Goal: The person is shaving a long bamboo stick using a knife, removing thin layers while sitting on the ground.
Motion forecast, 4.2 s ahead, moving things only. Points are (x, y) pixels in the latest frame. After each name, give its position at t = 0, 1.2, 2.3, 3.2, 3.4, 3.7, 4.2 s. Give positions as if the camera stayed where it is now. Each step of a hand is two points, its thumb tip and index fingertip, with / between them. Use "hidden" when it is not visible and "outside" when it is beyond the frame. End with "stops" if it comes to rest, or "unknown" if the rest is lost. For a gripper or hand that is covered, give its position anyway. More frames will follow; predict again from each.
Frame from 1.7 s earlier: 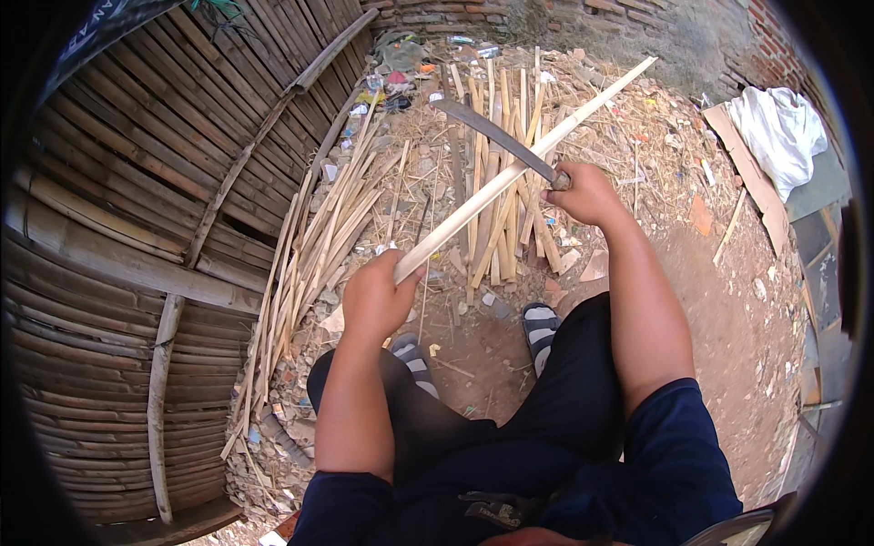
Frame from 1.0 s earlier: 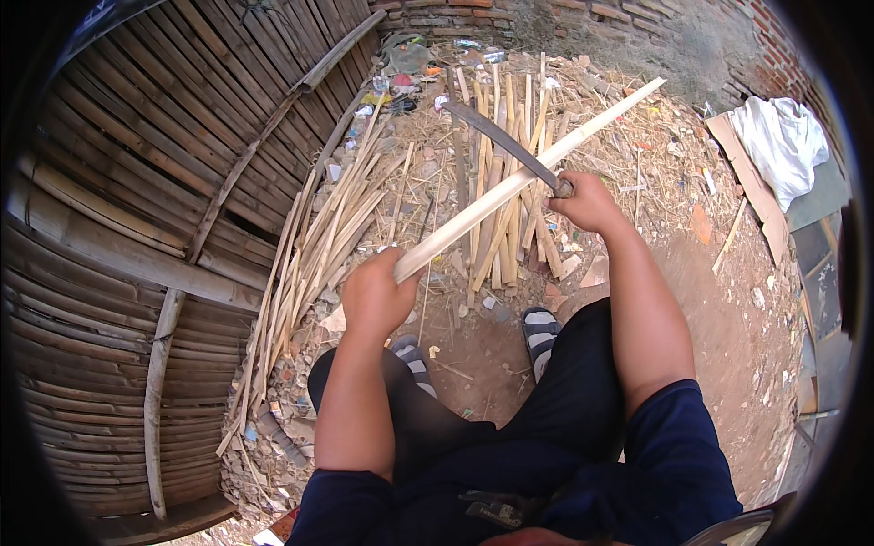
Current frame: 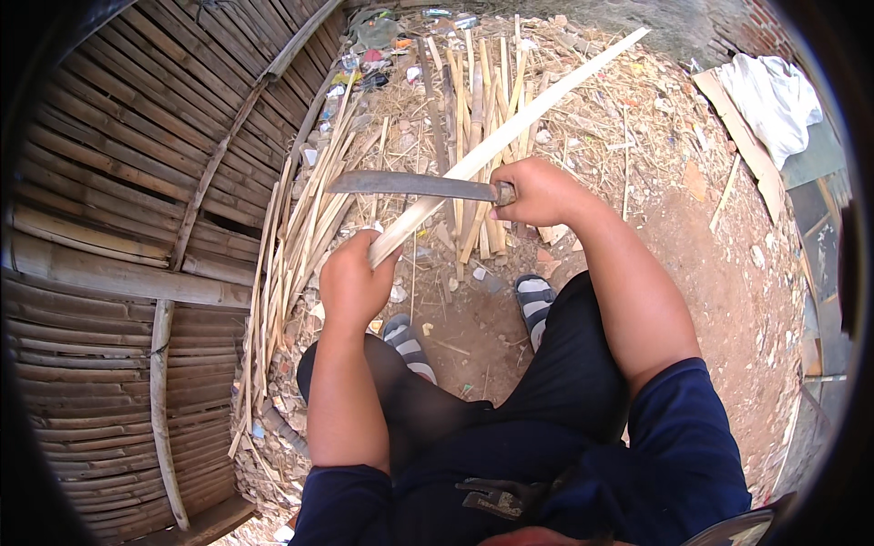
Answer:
long steel knife with wooden handle: (429, 186) (468, 136) (476, 128) (464, 145) (426, 203) (479, 114) (435, 180)
right hand: (500, 218)/(498, 189) (518, 187)/(528, 166) (519, 188)/(527, 166) (515, 195)/(523, 173) (500, 222)/(503, 198) (524, 179)/(533, 159) (505, 212)/(507, 187)

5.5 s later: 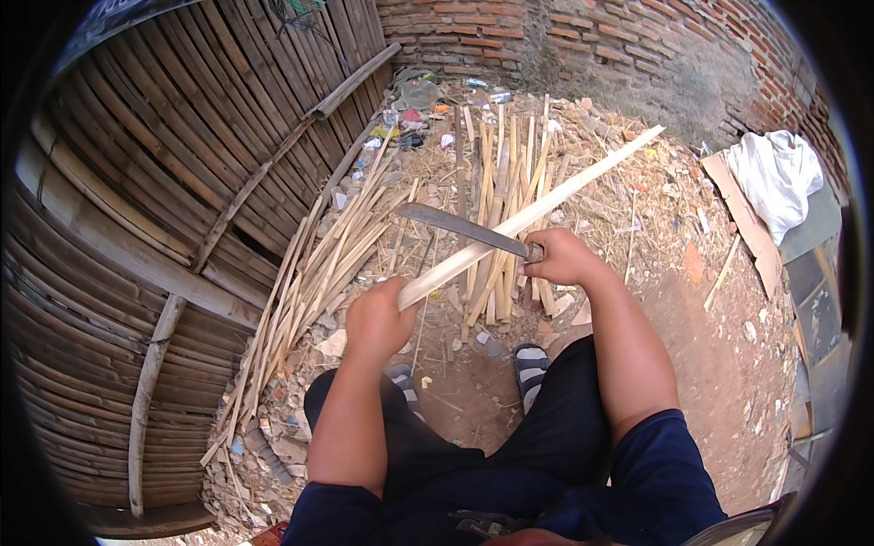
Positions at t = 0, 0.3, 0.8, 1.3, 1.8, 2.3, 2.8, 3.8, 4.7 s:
long pale bamboo strip: (529, 216) (532, 218) (528, 224) (529, 226) (525, 231) (523, 234) (520, 239) stops
long steel knife with wooden handle: (474, 231) (466, 242) (477, 230) (474, 235) (470, 240) (470, 244) (468, 248) stops

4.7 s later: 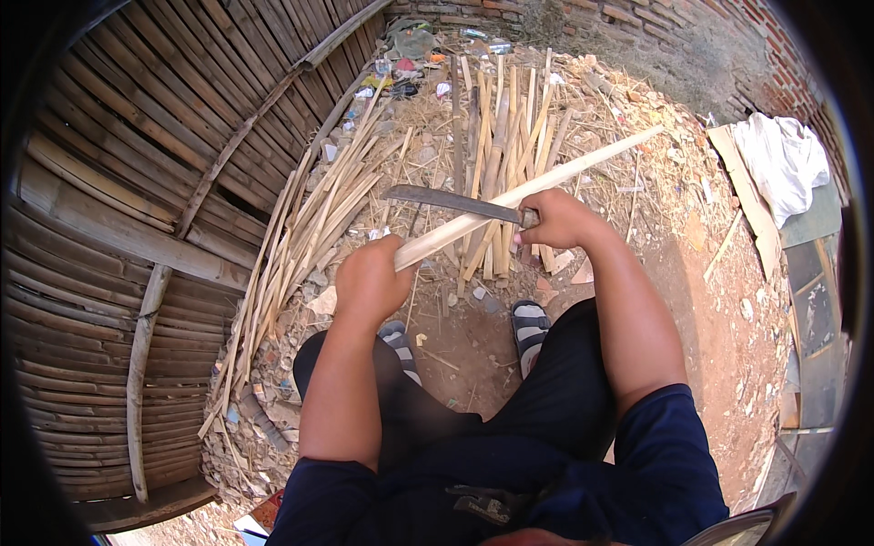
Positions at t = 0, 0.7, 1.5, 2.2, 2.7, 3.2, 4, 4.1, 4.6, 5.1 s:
long pale bamboo strip: (523, 192) (520, 172) (522, 185) (523, 192) (522, 199) stops
long steel knife with wooden handle: (463, 203) (477, 183) (455, 211) (454, 213) (450, 223) (451, 223) (451, 220) (451, 221) stops

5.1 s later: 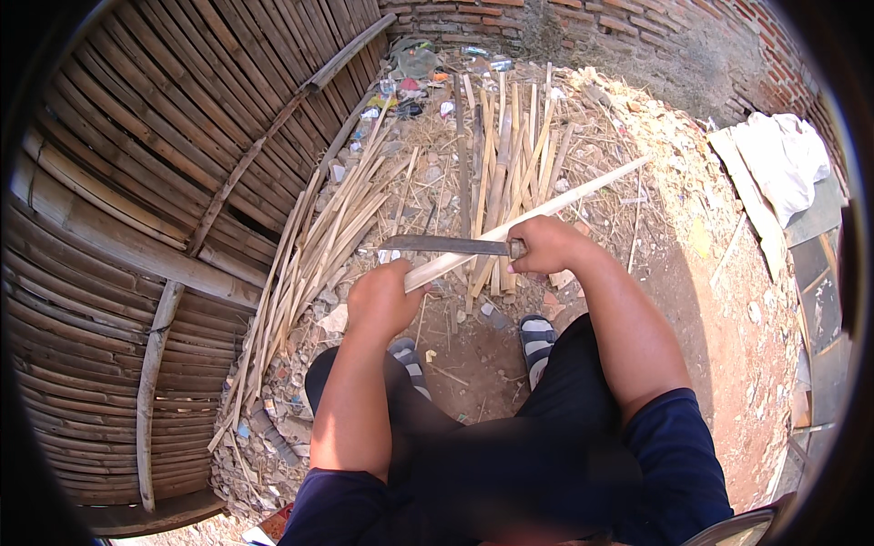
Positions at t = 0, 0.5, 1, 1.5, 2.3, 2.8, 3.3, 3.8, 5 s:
long pale bamboo strip: (526, 220) (525, 221) (525, 221) (525, 221) (526, 224) (525, 225) (525, 229) (524, 230) (527, 180)
long steel knife with wooden handle: (455, 246) (455, 246) (454, 246) (454, 247) (455, 249) (455, 250) (453, 252) (454, 251) (481, 175)
right hand: (514, 270)/(511, 245) (514, 274)/(515, 248) (514, 274)/(517, 249) (515, 274)/(515, 248) (515, 275)/(516, 250) (515, 275)/(516, 252) (513, 278)/(517, 256) (513, 278)/(516, 255) (531, 227)/(539, 208)

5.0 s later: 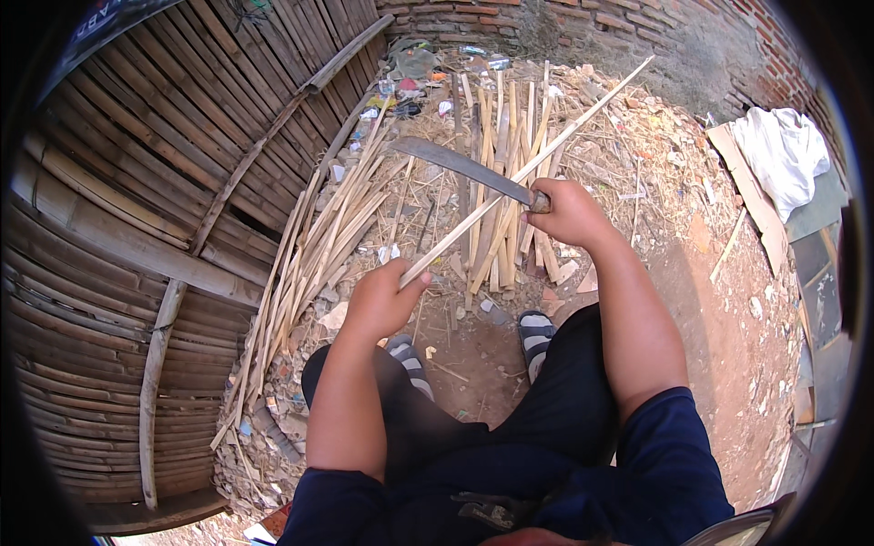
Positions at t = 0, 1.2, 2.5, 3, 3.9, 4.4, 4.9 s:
long pale bamboo strip: (520, 175) (490, 139) (480, 139) (493, 142) (507, 139) (512, 143) (520, 146)
long steel knife with wooden handle: (475, 171) (453, 203) (429, 240) (439, 240) (498, 150) (501, 153) (476, 171)
left hand: (431, 277)/(415, 276) (448, 285)/(431, 278) (441, 276)/(416, 270) (431, 272)/(412, 262) (416, 261)/(406, 253) stops
right hand: (526, 221)/(534, 202) (517, 236)/(525, 217) (502, 252)/(510, 232) (510, 254)/(517, 236) (538, 211)/(551, 195) (538, 213)/(548, 196) (526, 225)/(536, 207)

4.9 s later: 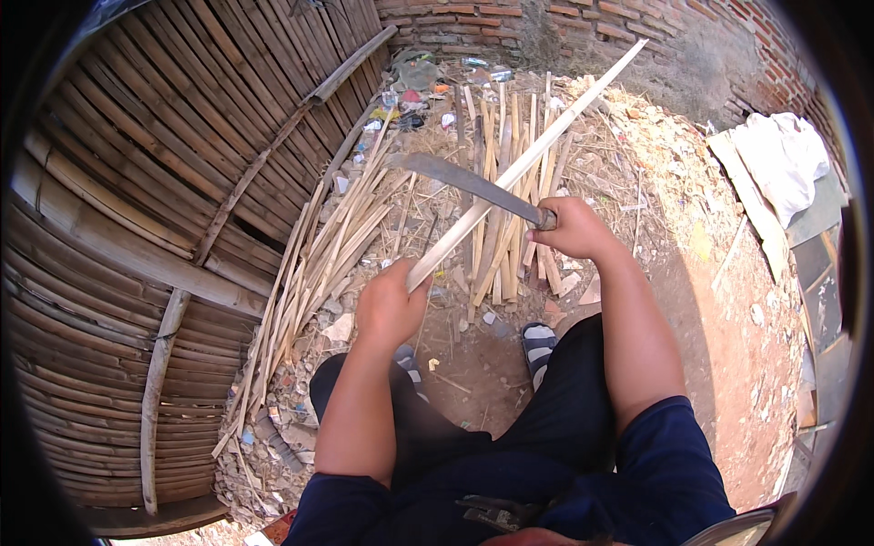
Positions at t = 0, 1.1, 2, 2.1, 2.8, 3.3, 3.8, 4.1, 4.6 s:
long pale bamboo strip: (523, 162) (537, 175) (546, 169) (546, 170) (546, 182) (548, 174) stops
long steel knife with wooden handle: (479, 187) (451, 249) (494, 193) (479, 203) (450, 253) (476, 218) (508, 172) (457, 235) (449, 247)
right hand: (529, 240)/(538, 222) (516, 280)/(523, 258) (532, 247)/(543, 229) (529, 255)/(539, 234) (516, 277)/(522, 254) (531, 258)/(537, 235) (540, 235)/(551, 218) (519, 267)/(527, 247) (516, 269)/(521, 247)

